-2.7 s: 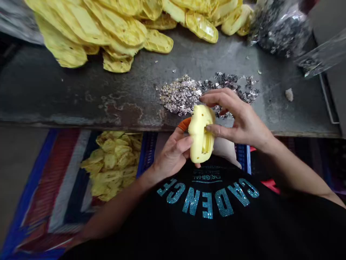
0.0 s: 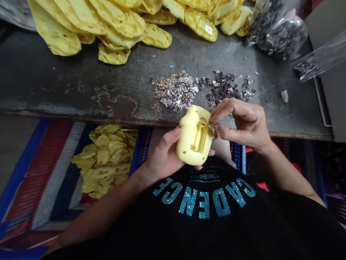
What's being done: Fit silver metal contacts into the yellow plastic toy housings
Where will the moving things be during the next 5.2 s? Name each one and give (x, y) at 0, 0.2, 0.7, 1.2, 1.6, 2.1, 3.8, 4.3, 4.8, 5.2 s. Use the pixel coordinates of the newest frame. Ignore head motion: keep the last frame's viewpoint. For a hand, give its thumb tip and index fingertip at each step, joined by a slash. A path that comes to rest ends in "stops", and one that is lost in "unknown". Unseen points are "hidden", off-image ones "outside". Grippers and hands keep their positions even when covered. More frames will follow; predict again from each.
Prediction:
yellow plastic toy housing: (195, 135) (196, 136) (198, 135) (199, 135) (199, 134) (196, 132) (204, 129) (94, 154) hidden hidden
yellow plastic toy housing: (201, 25) (201, 25) (201, 25) (201, 25) (201, 25) (201, 25) (201, 25) (201, 23) (205, 27) (217, 127)
small silver metal contact: (211, 125) (211, 126) (209, 129) (205, 128) (207, 127) (202, 127) hidden hidden hidden hidden
left hand: (185, 127)/(205, 125) (185, 130)/(205, 128) (186, 130)/(208, 129) (188, 129)/(208, 128) (184, 127)/(206, 128) (180, 129)/(202, 127) (196, 163)/(197, 139) unknown
right hand: (212, 127)/(213, 127) (212, 130)/(212, 130) (210, 137)/(210, 132) (206, 139)/(206, 136) (214, 130)/(208, 129) (213, 135)/(204, 132) (202, 142)/(209, 115) (204, 47)/(208, 43) (207, 48)/(210, 57) (231, 136)/(224, 121)

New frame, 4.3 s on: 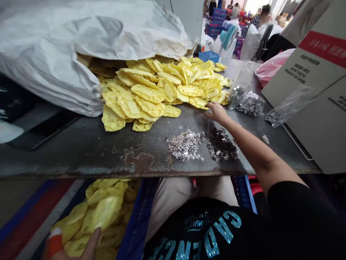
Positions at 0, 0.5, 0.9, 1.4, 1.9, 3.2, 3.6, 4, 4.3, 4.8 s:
yellow plastic toy housing: (200, 103) (204, 110) (223, 176) (225, 207) (206, 178) (208, 175) (210, 174) stops
right hand: (203, 113)/(205, 111) (206, 119)/(208, 121) (233, 180)/(225, 167) (232, 194)/(221, 182) (239, 159)/(238, 159) (246, 155)/(243, 156) (239, 152)/(235, 152) (240, 157)/(239, 158) (237, 157)/(235, 156) (247, 155)/(245, 157)

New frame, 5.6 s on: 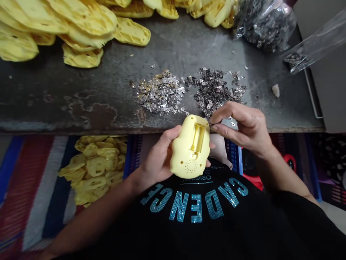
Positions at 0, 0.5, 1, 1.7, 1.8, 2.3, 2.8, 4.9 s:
yellow plastic toy housing: (190, 147) (184, 151) (183, 156) (185, 159) (185, 159) (184, 161) (185, 159) (112, 138)
small silver metal contact: (210, 125) (197, 123) (195, 126) (197, 131) (197, 131) (195, 135) (197, 135) hidden
left hand: (182, 123)/(209, 128) (174, 128)/(202, 137) (179, 135)/(204, 142) (181, 134)/(207, 146) (181, 134)/(208, 145) (182, 135)/(207, 145) (181, 136)/(208, 138) (129, 167)/(127, 129)
right hand: (211, 129)/(212, 129) (198, 133)/(201, 127) (201, 134)/(196, 134) (204, 136)/(196, 136) (205, 138)/(195, 136) (203, 146)/(193, 139) (205, 141)/(196, 137) (190, 115)/(188, 115)

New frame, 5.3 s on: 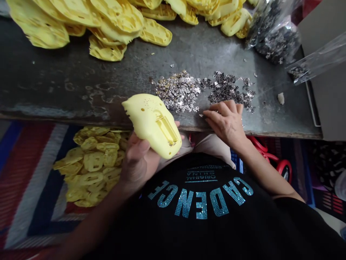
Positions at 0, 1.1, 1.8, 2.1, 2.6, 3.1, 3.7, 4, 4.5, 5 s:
yellow plastic toy housing: (153, 125) (183, 139) (198, 148) (199, 149) (199, 147) (201, 149) (206, 149) (209, 147) (214, 146) (209, 136)
small silver metal contact: (201, 115) (204, 135) (202, 136) (201, 136) (202, 135) (203, 139) hidden hidden hidden hidden
left hand: (145, 137)/(159, 115) (174, 141)/(192, 125) (186, 142)/(208, 137) (189, 142)/(208, 139) (184, 140)/(209, 132) (187, 143)/(212, 135) (201, 150)/(201, 131) (203, 153)/(208, 138) (214, 154)/(212, 147) (207, 140)/(206, 123)
right hand: (205, 118)/(203, 116) (207, 132)/(207, 135) (202, 138)/(203, 137) (201, 134)/(203, 137) (212, 133)/(206, 132) (212, 151)/(203, 140) (209, 146)/(204, 124) (212, 142)/(212, 123) (212, 142)/(213, 121) (239, 127)/(241, 124)

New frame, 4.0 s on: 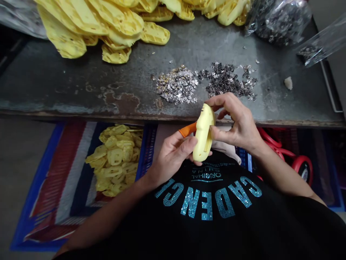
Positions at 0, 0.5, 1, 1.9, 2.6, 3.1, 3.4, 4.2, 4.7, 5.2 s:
yellow plastic toy housing: (204, 133) (209, 133) (205, 124) (202, 131) (203, 130) (203, 132) (203, 131) (206, 131) stops
small silver metal contact: hidden hidden (240, 115) (209, 121) (210, 121) (210, 123) (212, 123) (216, 123) stops
left hand: (195, 136)/(204, 125) (207, 138)/(208, 134) (200, 125)/(204, 113) (190, 127)/(208, 122) (191, 125)/(208, 119) (190, 131)/(205, 116) (190, 130)/(207, 120) (197, 133)/(205, 113) (202, 144)/(196, 110) (202, 140)/(200, 111)
right hand: (206, 128)/(205, 110) (209, 129)/(209, 109) (241, 117)/(243, 114) (213, 124)/(211, 125) (218, 129)/(211, 124) (218, 131)/(214, 126) (224, 127)/(215, 126) (226, 128)/(218, 127) (218, 126)/(218, 126) (220, 126)/(221, 127)

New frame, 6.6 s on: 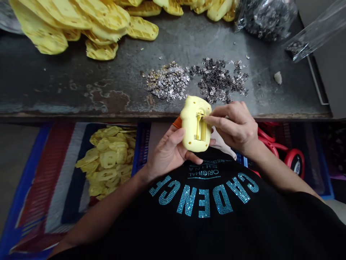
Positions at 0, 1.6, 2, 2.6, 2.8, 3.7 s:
yellow plastic toy housing: (143, 29) (129, 18) outside (215, 134) (212, 134) (210, 105)
right hand: (212, 125)/(203, 122) (154, 46)/(150, 33) (180, 29)/(187, 50) (217, 136)/(210, 125) (230, 120)/(225, 111) (242, 97)/(240, 96)

